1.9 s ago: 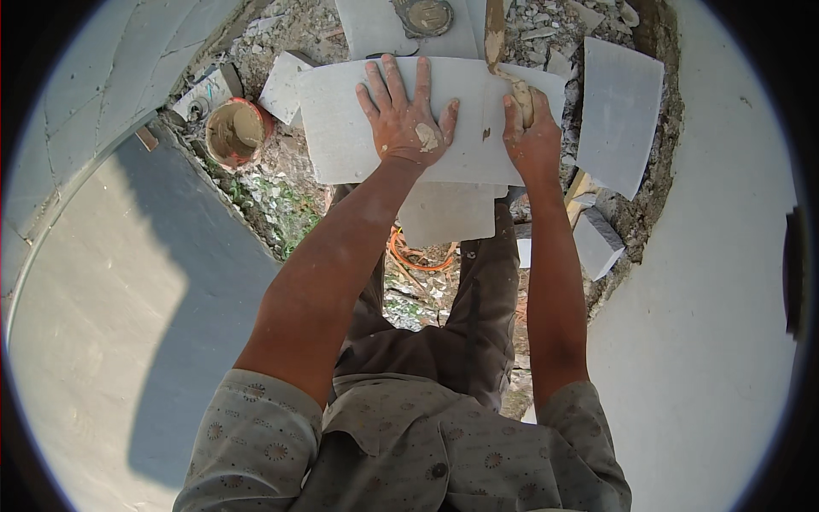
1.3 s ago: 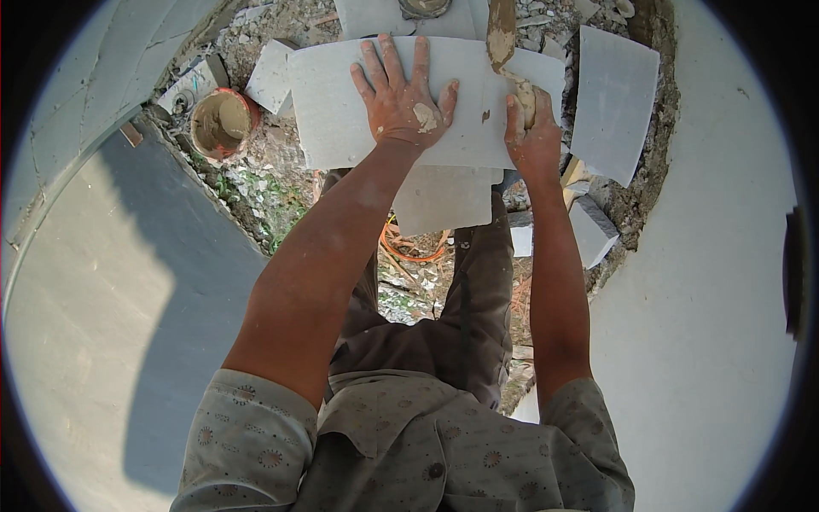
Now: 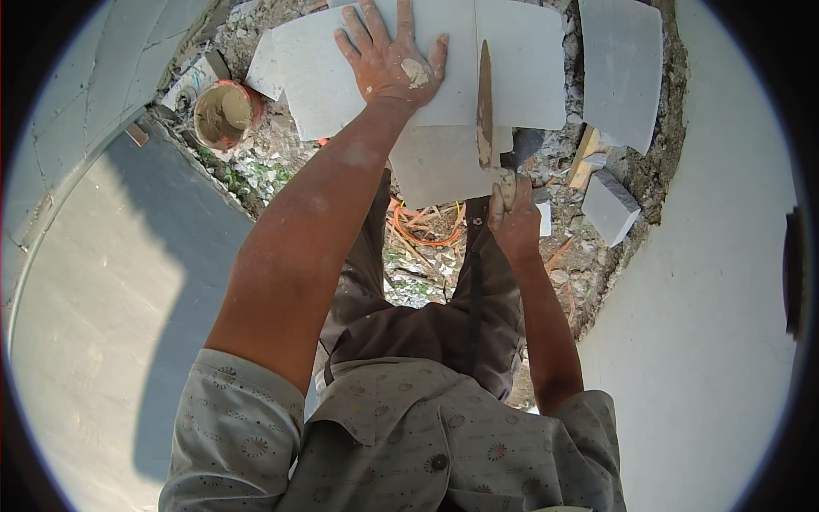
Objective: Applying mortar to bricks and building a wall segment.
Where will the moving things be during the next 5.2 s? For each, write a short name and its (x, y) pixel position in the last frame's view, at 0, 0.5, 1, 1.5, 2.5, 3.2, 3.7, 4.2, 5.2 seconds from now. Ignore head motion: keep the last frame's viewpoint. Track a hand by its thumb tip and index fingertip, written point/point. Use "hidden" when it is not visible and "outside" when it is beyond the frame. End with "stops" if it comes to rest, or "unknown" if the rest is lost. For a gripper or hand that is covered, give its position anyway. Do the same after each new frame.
pointed masonry trowel: (486, 147) (494, 7) (485, 9) (489, 50) (487, 15) (485, 115) (496, 11) (485, 12) (487, 14)
right hand: (496, 192)/(512, 177) (505, 54)/(525, 44) (503, 47)/(523, 38) (509, 93)/(527, 81) (494, 54)/(515, 48) (494, 165)/(510, 156) (506, 55)/(527, 46) (496, 52)/(519, 42) (499, 54)/(521, 46)

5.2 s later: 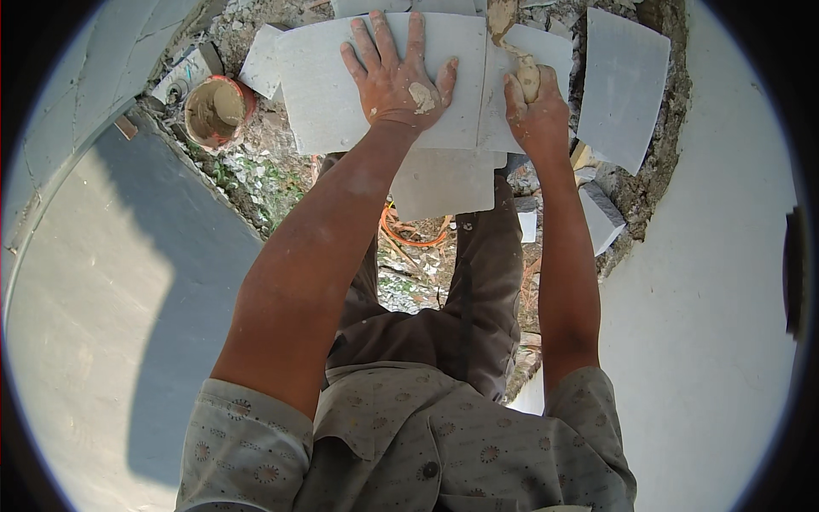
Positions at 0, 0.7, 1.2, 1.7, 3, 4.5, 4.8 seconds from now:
pointed masonry trowel: (503, 36) (502, 160) (498, 30) (492, 213) (535, 138) (523, 70) (511, 92)
large white concrete block: (426, 82) (424, 82) (428, 85) (430, 79) (419, 92) stops
left hand: (451, 62)/(414, 13) (446, 62)/(411, 15) (452, 64)/(415, 16) (446, 59)/(410, 12) (434, 75)/(400, 51) (439, 83)/(407, 61) (440, 80)/(406, 59)
right hand: (510, 79)/(532, 72) (499, 208)/(516, 199) (510, 80)/(531, 71) (495, 246)/(511, 240) (519, 204)/(533, 189) (526, 142)/(547, 137) (518, 166)/(540, 162)

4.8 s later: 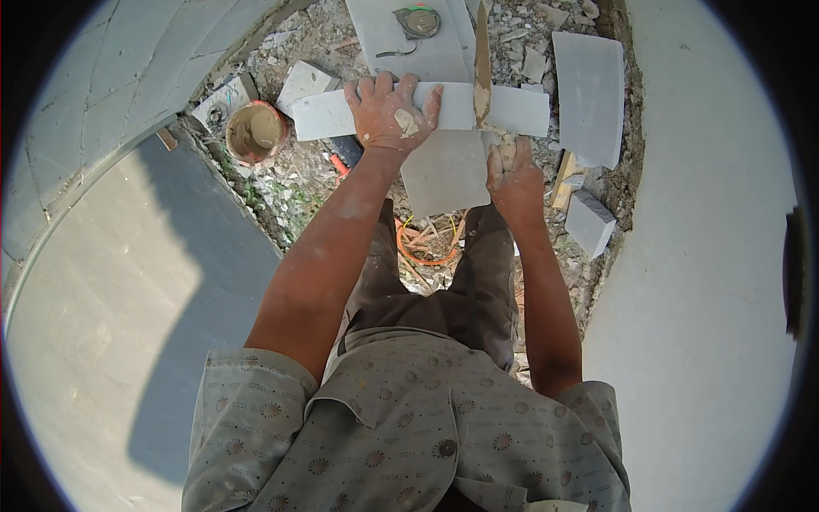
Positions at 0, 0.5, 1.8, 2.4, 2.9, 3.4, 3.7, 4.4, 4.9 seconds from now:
pointed masonry trowel: (484, 100) (595, 113) (483, 185) (543, 120) (592, 98) (504, 83) (471, 53) (475, 85) (556, 173)
large white concrete block: (424, 108) (422, 108) hidden (423, 150) (428, 99) (427, 83) stops
right hand: (495, 150)/(511, 147) (546, 155)/(560, 160) (495, 238)/(511, 224) (522, 153)/(546, 156) (551, 120)/(544, 117) (513, 134)/(529, 122) (488, 104)/(503, 91) (495, 141)/(509, 126) (527, 219)/(539, 216)

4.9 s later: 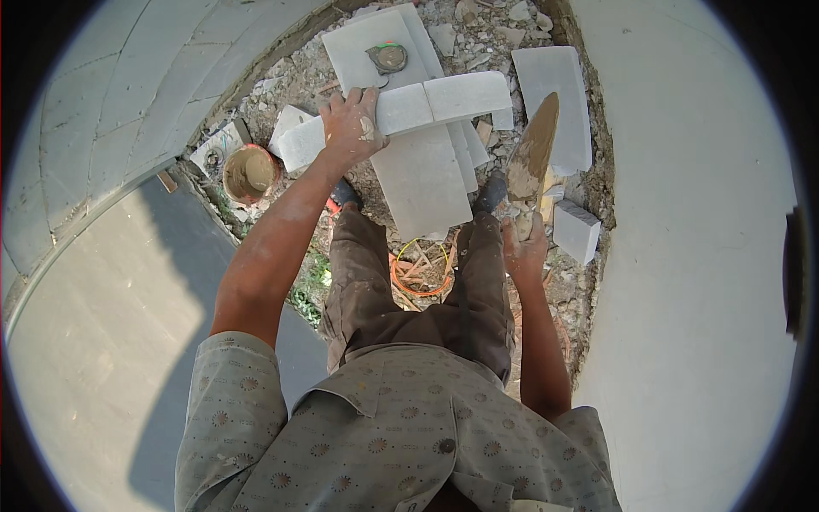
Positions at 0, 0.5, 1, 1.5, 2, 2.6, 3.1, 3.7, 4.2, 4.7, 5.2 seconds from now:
pointed masonry trowel: (529, 177) (495, 146) (468, 89) (468, 92) (469, 113) (462, 152) (463, 208) (446, 107) (254, 183) (255, 165) (255, 165)
large white concrete block: (397, 111) (424, 135) (421, 131) (421, 132) (421, 129) (424, 129) (425, 129) (401, 143) (413, 135) stops
left hand: (385, 143)/(375, 91) (422, 124)/(422, 88) (424, 108)/(416, 79) stops
right hand: (507, 224)/(518, 220) (490, 185)/(499, 182) (473, 119)/(485, 118) (474, 124)/(488, 120) (473, 152)/(486, 145) (469, 189)/(481, 184) (473, 242)/(484, 237) (470, 164)/(485, 140) (263, 191)/(270, 181) (350, 88)/(357, 89) (340, 89)/(347, 87)

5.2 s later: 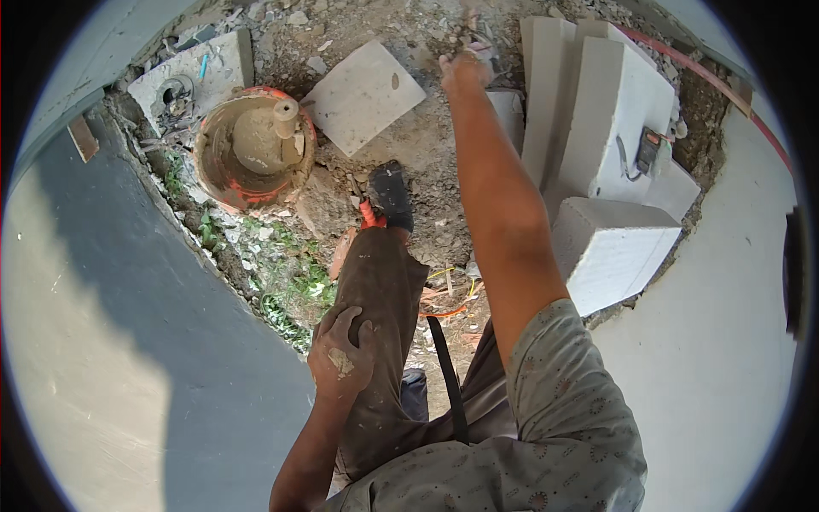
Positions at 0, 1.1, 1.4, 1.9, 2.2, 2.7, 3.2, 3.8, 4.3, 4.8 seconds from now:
pointed masonry trowel: (287, 131) (287, 131) (287, 131) (287, 131) (287, 131) (287, 131) (287, 131) (288, 147) (251, 175) (310, 155)
large white concrete block: (614, 253) (578, 226) (554, 223) (531, 209) (549, 222) (616, 208) (541, 320) stops
claw hammer: (473, 51) (675, 307) (656, 287) (652, 247) (656, 215) hidden hidden hidden hidden hidden
left hand: (369, 323)/(359, 308) (544, 232)/(493, 206) (554, 234)/(498, 205) (543, 230)/(489, 207) (569, 244)/(514, 222) (561, 243)/(543, 222) (437, 334)/(406, 307) (403, 330)/(380, 305) (408, 324)/(388, 301) (417, 319)/(396, 295)
right hand: (452, 51)/(455, 51) (650, 308)/(640, 300) (633, 293)/(628, 289) (634, 252)/(641, 243) (604, 265)/(605, 240) (677, 254)/(665, 233) (694, 276)/(716, 258) (307, 119)/(322, 107) (292, 167)/(299, 161) (405, 155)/(387, 127)

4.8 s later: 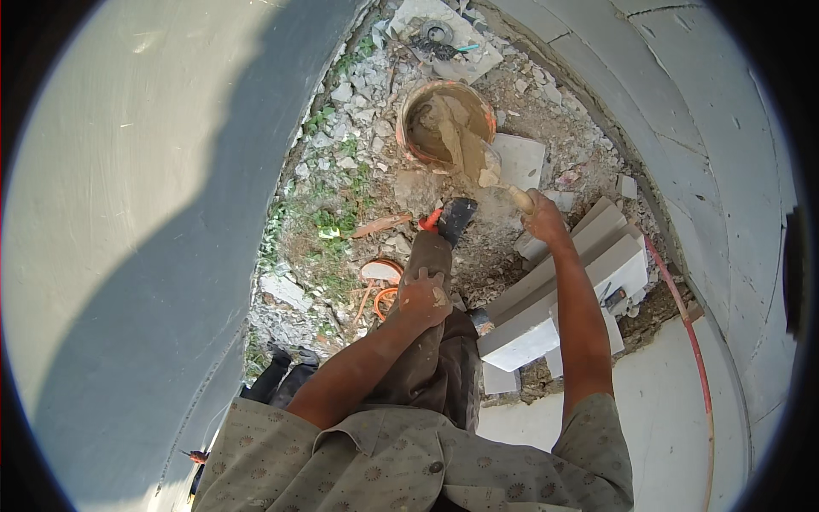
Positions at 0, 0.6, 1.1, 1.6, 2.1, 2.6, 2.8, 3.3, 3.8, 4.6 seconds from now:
pointed masonry trowel: (484, 169) (544, 195) hidden hidden hidden hidden hidden hidden hidden hidden
left hand: (446, 300)/(438, 278) (352, 225)/(345, 209) unknown
right hand: (516, 213)/(520, 193) (541, 262)/(559, 239) unknown

